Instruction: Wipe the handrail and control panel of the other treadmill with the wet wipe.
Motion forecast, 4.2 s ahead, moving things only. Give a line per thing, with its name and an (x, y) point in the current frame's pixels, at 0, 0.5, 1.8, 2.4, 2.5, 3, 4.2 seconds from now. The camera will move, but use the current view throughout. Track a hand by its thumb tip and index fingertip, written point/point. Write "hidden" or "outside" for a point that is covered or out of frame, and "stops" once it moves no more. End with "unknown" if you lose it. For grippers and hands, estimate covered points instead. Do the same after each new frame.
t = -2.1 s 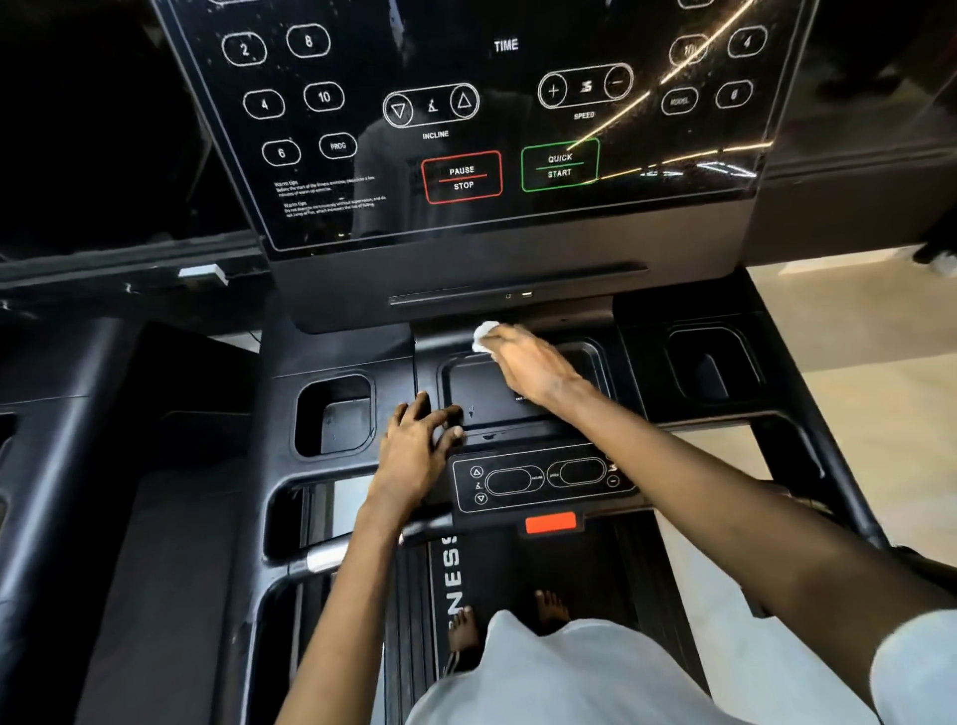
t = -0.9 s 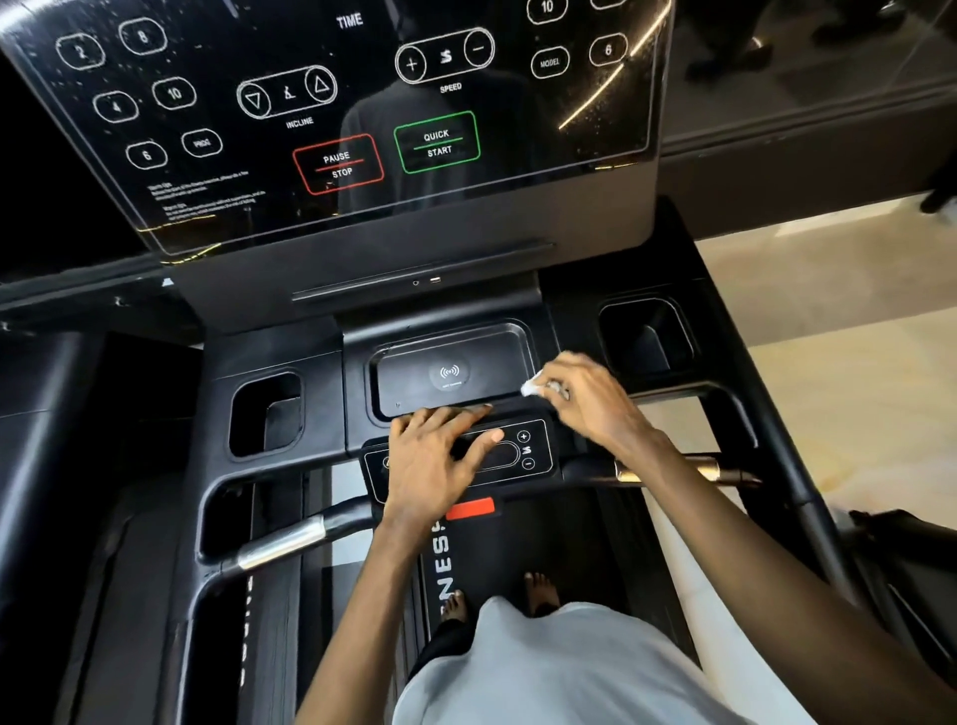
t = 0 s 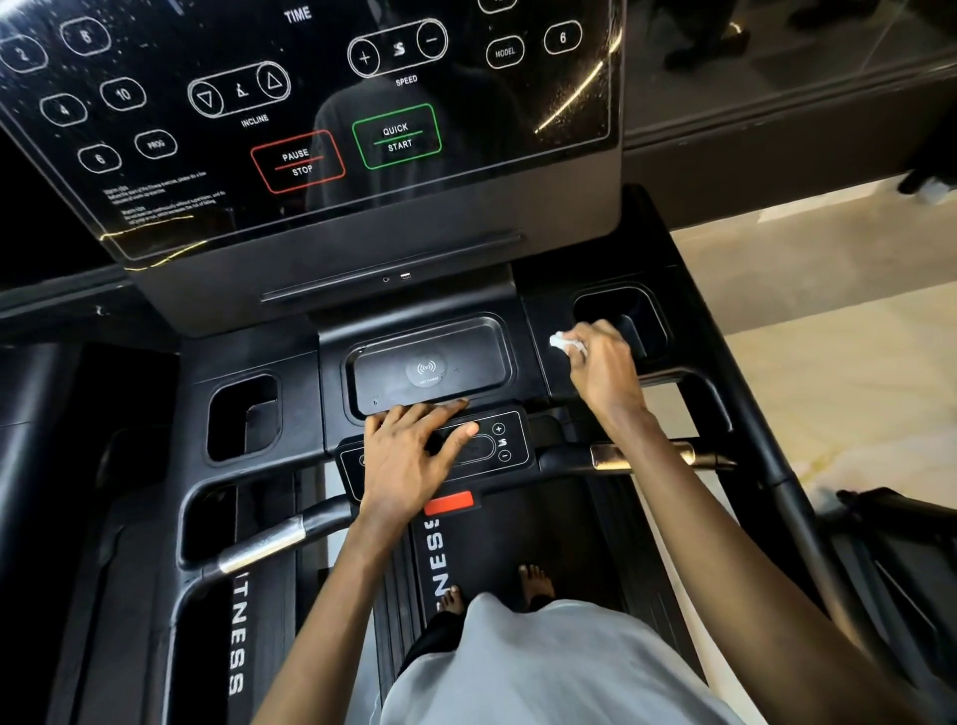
white wet wipe: (565, 344) (523, 314) (223, 292) (241, 323) (271, 314) (165, 268) (21, 170)
left hand: (472, 424)/(460, 400) (452, 407)/(450, 386) (151, 300)/(127, 262) (148, 299)/(133, 264) (146, 299)/(131, 263) (149, 308)/(131, 271) (117, 264)/(79, 224)
right hand: (579, 349)/(569, 340) (538, 321)/(523, 312) (236, 299)/(227, 301) (258, 327)/(248, 321) (284, 322)/(273, 314) (191, 275)/(165, 269) (43, 176)/(33, 175)

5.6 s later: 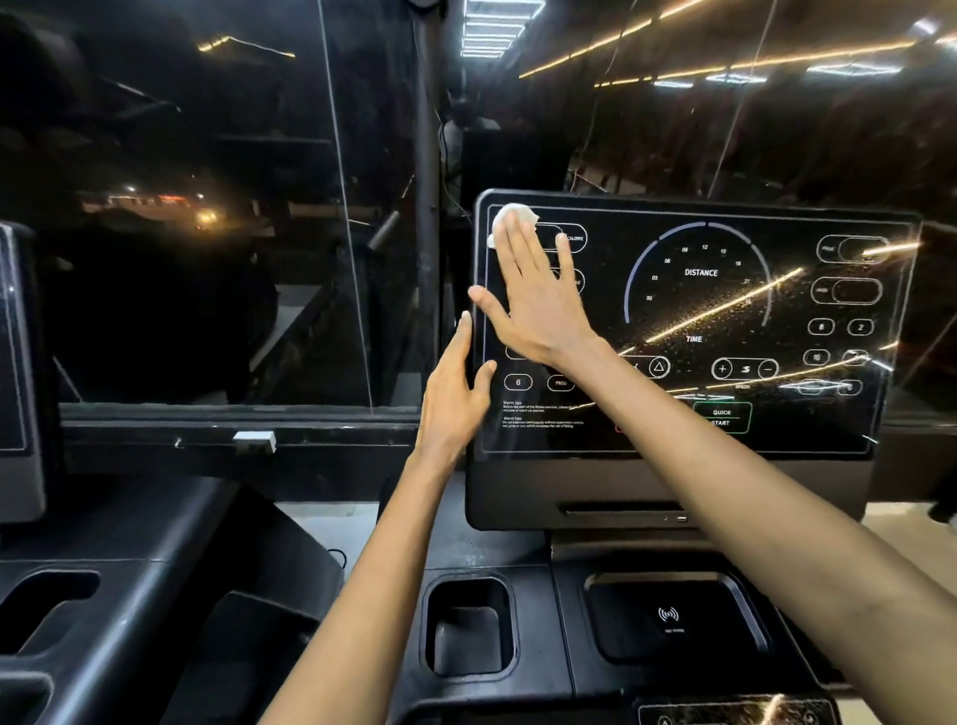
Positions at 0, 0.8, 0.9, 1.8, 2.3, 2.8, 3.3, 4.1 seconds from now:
white wet wipe: (511, 220) (479, 236) (500, 205) (534, 385) (539, 459) (508, 482) (574, 483) (608, 321)
left hand: (491, 362)/(465, 314) (495, 333)/(466, 293) (495, 331)/(467, 288) (494, 412)/(468, 367) (486, 436)/(467, 395) (483, 441)/(465, 397) (498, 445)/(463, 398) (506, 369)/(460, 329)
right hand: (474, 290)/(500, 229) (490, 231)/(485, 232) (503, 209)/(504, 214) (538, 405)/(524, 397) (545, 467)/(532, 462) (526, 482)/(511, 480) (587, 487)/(572, 485) (616, 329)/(603, 326)

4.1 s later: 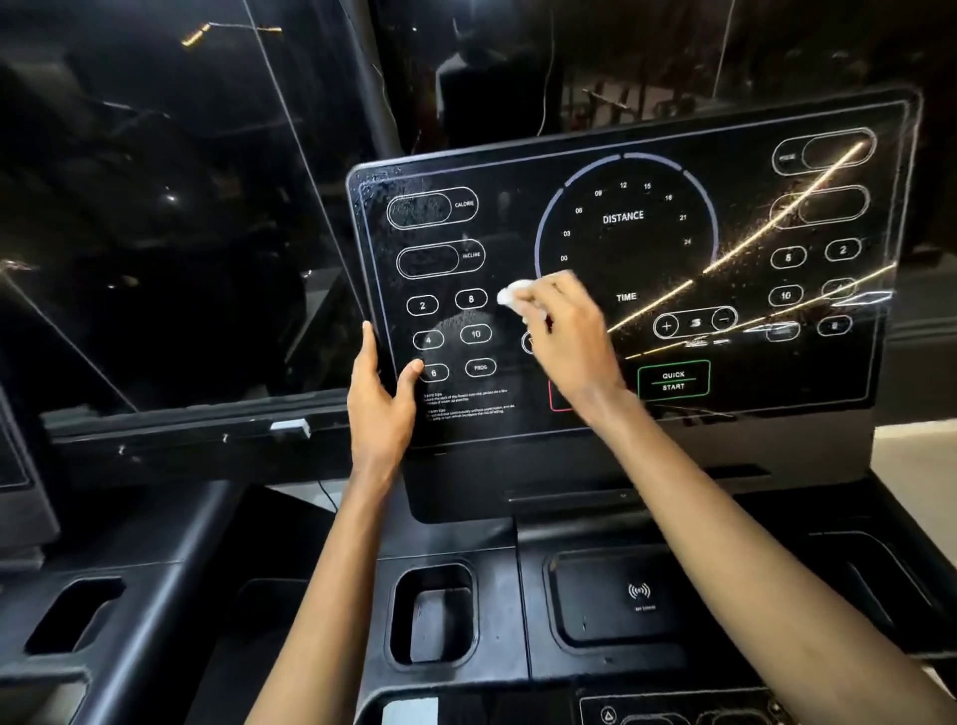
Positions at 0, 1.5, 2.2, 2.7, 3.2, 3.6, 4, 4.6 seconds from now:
white wet wipe: (513, 294) (465, 159) (490, 247) (471, 330) (568, 401) (560, 447) (575, 452) (614, 455)
left hand: (417, 361)/(365, 324) (417, 289)/(344, 223) (446, 232)/(403, 137) (445, 240)/(408, 143) (475, 267)/(451, 190) (454, 335)/(397, 279) (450, 394)/(379, 352) (454, 403)/(383, 364)
right hand: (522, 303)/(510, 300) (481, 166)/(468, 162) (511, 271)/(492, 248) (502, 352)/(479, 336) (577, 415)/(566, 399) (569, 461)/(564, 449) (577, 465)/(572, 449) (624, 463)/(620, 457)

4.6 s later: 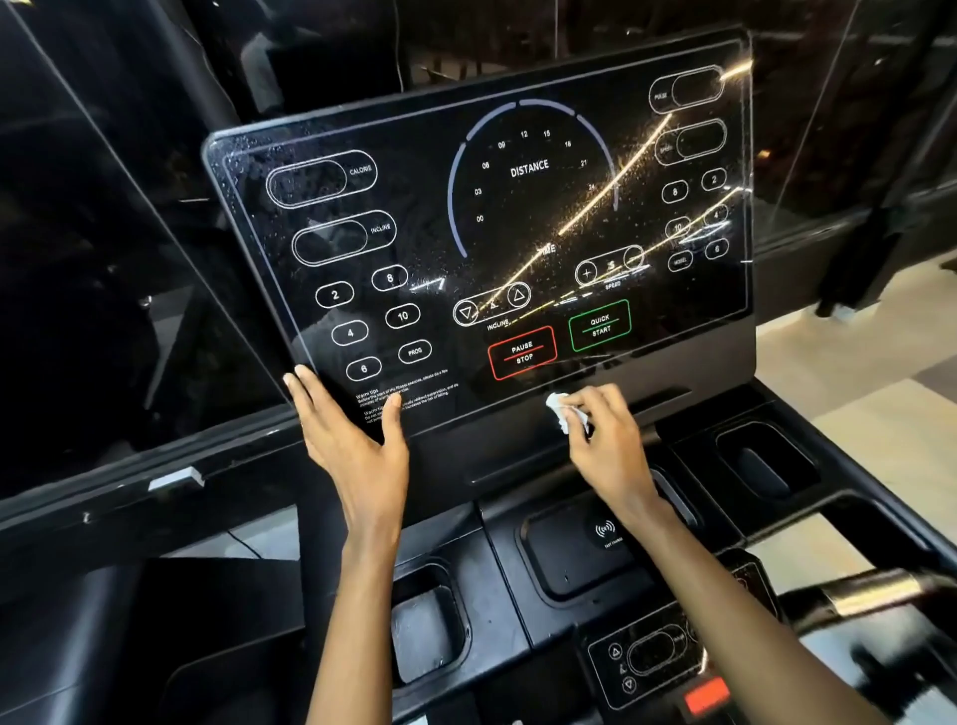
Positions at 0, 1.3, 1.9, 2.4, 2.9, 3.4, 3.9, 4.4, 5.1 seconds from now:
white wet wipe: (562, 408) (505, 171) (492, 99) (502, 193) (545, 297) (575, 390) (602, 374) (537, 202) (503, 88)
left hand: (393, 396)/(301, 371) (377, 195)/(313, 93) (386, 183)/(342, 84) (408, 177)/(376, 76) (447, 167)/(412, 71) (461, 163)/(422, 69) (460, 162)/(421, 72) (451, 162)/(427, 73) (442, 165)/(423, 73)
right hand: (573, 413)/(569, 408) (459, 239)/(479, 181) (429, 175)/(462, 112) (461, 259)/(495, 199) (550, 320)/(544, 294) (582, 394)/(586, 384) (604, 370)/(602, 357) (540, 215)/(532, 193) (523, 89)/(513, 77)

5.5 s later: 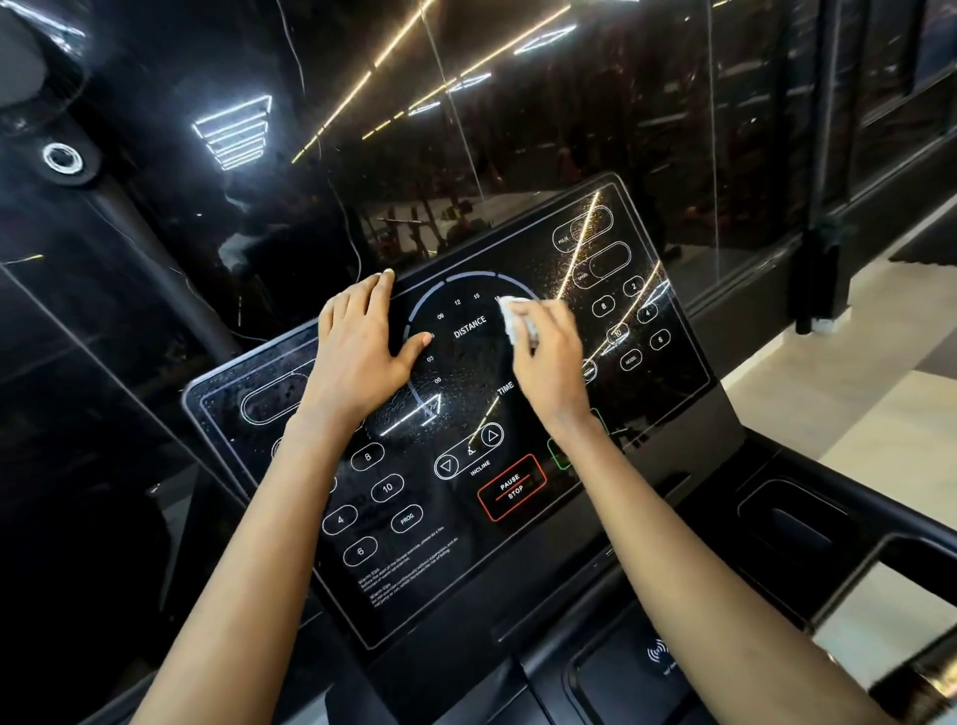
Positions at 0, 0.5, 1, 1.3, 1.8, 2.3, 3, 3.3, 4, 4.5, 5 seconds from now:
white wet wipe: (511, 314) (556, 425) (622, 494) (650, 466) (574, 382) (538, 309) (460, 249) (578, 270) (560, 214) (609, 220) (629, 215)
left hand: (425, 332)/(383, 268) (444, 321)/(401, 257) (457, 317)/(408, 260) (458, 318)/(411, 259) (461, 318)/(411, 256) (460, 318)/(413, 257) (451, 319)/(409, 251) (483, 301)/(451, 232) (507, 289)/(476, 218) (550, 269)/(518, 196) (569, 262)/(537, 186)
right hand: (522, 323)/(516, 309) (564, 430)/(556, 419) (634, 492)/(630, 482) (659, 471)/(653, 459) (591, 377)/(580, 365) (547, 318)/(536, 302) (480, 252)/(466, 239) (588, 282)/(580, 268) (567, 227)/(551, 210) (617, 235)/(608, 218) (641, 232)/(631, 213)

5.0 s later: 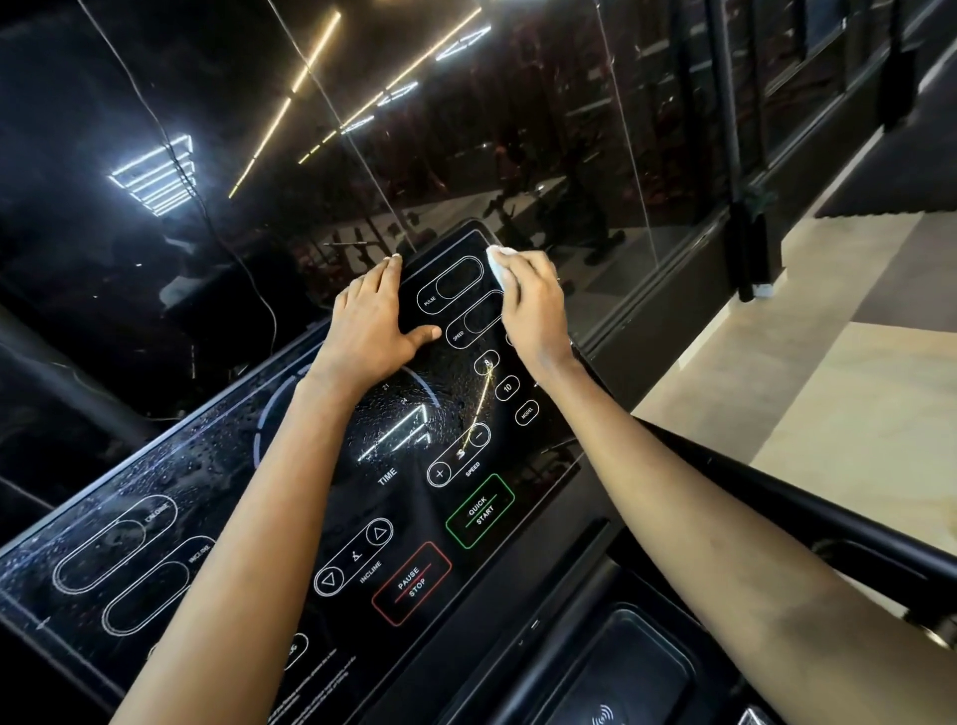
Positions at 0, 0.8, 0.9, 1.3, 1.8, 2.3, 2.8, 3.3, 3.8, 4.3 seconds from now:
white wet wipe: (496, 262) (497, 397) (483, 438) (504, 435) (524, 391) (545, 327) (579, 440) (585, 501) (625, 509) (569, 608)
left hand: (439, 324)/(391, 248) (435, 330)/(386, 263) (433, 334)/(384, 272) (393, 405)/(349, 355) (432, 479)/(395, 432) (504, 564)/(475, 534) (535, 632)/(522, 605) (522, 651)/(519, 610) outside/(465, 685) outside
right hand: (512, 279)/(499, 259) (510, 417)/(493, 396) (501, 453)/(482, 431) (524, 447)/(503, 424) (535, 393)/(519, 380) (557, 339)/(543, 326) (594, 452)/(580, 441) (600, 505)/(582, 499) (632, 517)/(627, 510) (578, 604)/(568, 608)

